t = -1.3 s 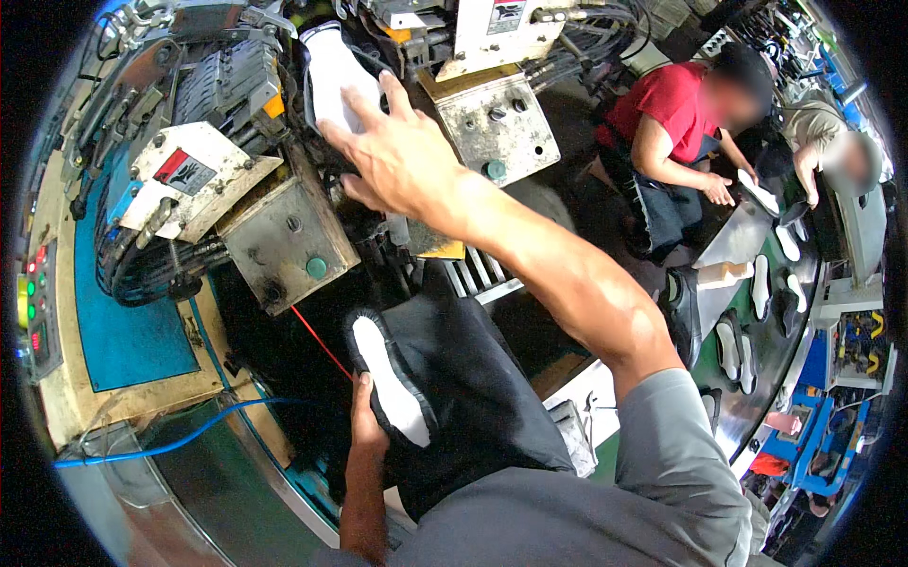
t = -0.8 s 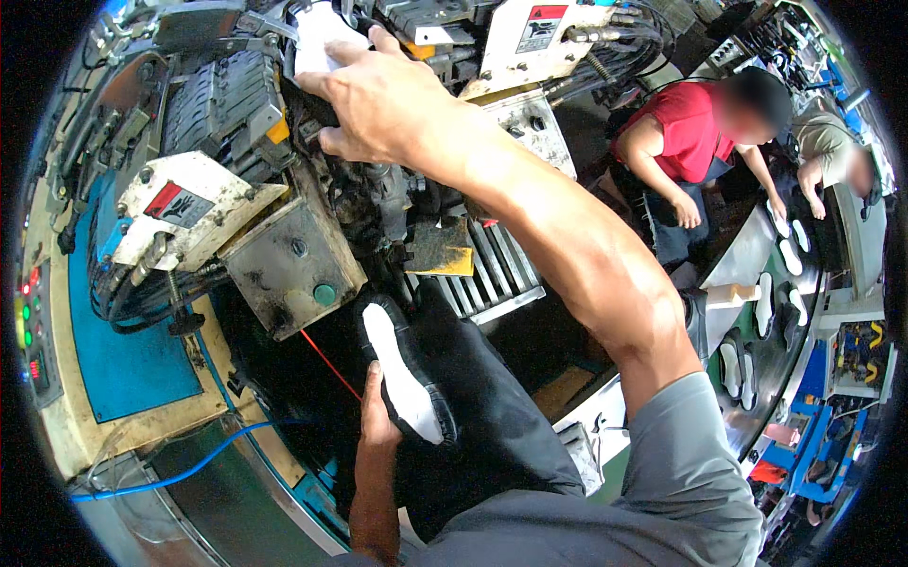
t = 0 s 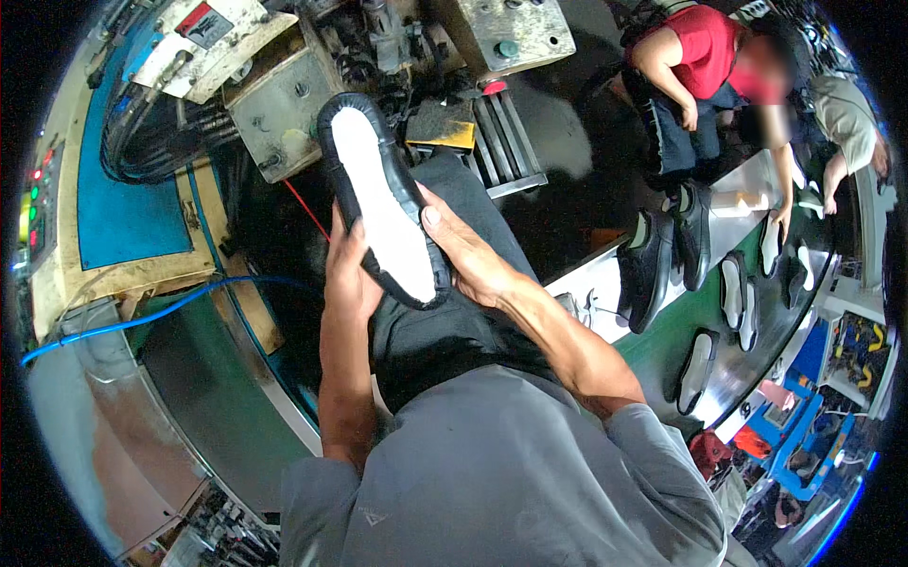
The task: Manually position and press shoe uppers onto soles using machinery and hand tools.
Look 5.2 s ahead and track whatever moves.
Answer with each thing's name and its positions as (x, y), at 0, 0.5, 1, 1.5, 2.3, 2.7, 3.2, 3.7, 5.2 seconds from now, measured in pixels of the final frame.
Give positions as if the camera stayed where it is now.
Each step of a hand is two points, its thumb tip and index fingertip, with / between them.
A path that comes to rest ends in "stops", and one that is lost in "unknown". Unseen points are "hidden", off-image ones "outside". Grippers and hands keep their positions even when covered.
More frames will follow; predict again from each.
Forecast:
black shoe with white insole and folded edges: (380, 201) (306, 308) hidden hidden hidden hidden hidden hidden hidden
black shoe upper with white insole: (697, 371) (697, 371) (697, 371) (685, 374) (656, 368) (556, 270) (485, 298) (481, 301) (477, 297)
left hand: (356, 219)/(367, 182) (300, 328)/(317, 312) (254, 289)/(249, 275) (336, 233)/(336, 219) (597, 299)/(602, 269) (542, 225)/(537, 188) (442, 240)/(441, 193) (420, 238)/(430, 201) (452, 253)/(462, 210)
right hand: (429, 209)/(410, 183) (433, 295)/(424, 287) (538, 284)/(529, 270) (668, 397)/(697, 389) (648, 378)/(651, 369) (551, 306)/(565, 252) (476, 306)/(501, 243) (500, 264)/(493, 225) (472, 281)/(478, 196)

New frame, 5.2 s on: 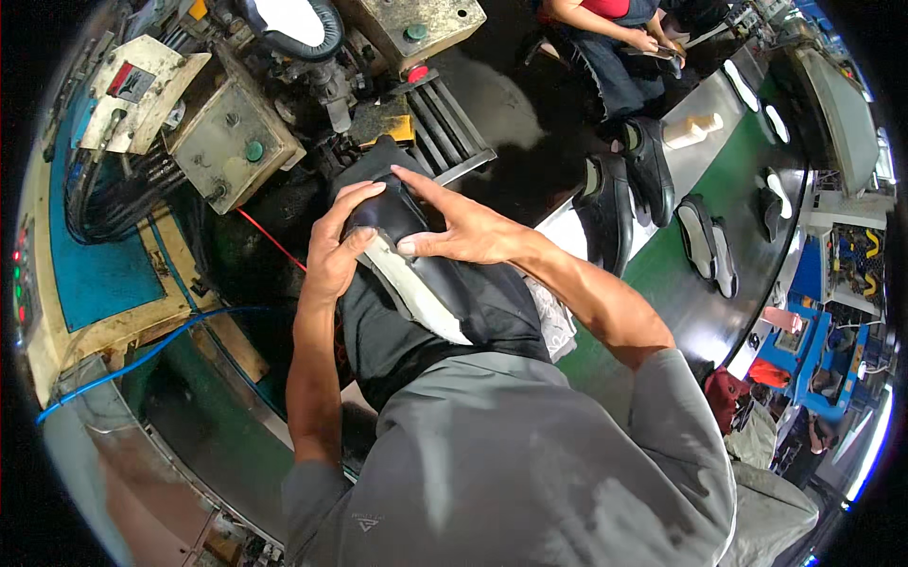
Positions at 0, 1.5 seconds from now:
black shoe upper with white insole: (409, 269) (436, 253)
left hand: (374, 232)/(380, 190) (417, 256)/(403, 221)
right hand: (402, 255)/(393, 173) (462, 183)/(442, 174)

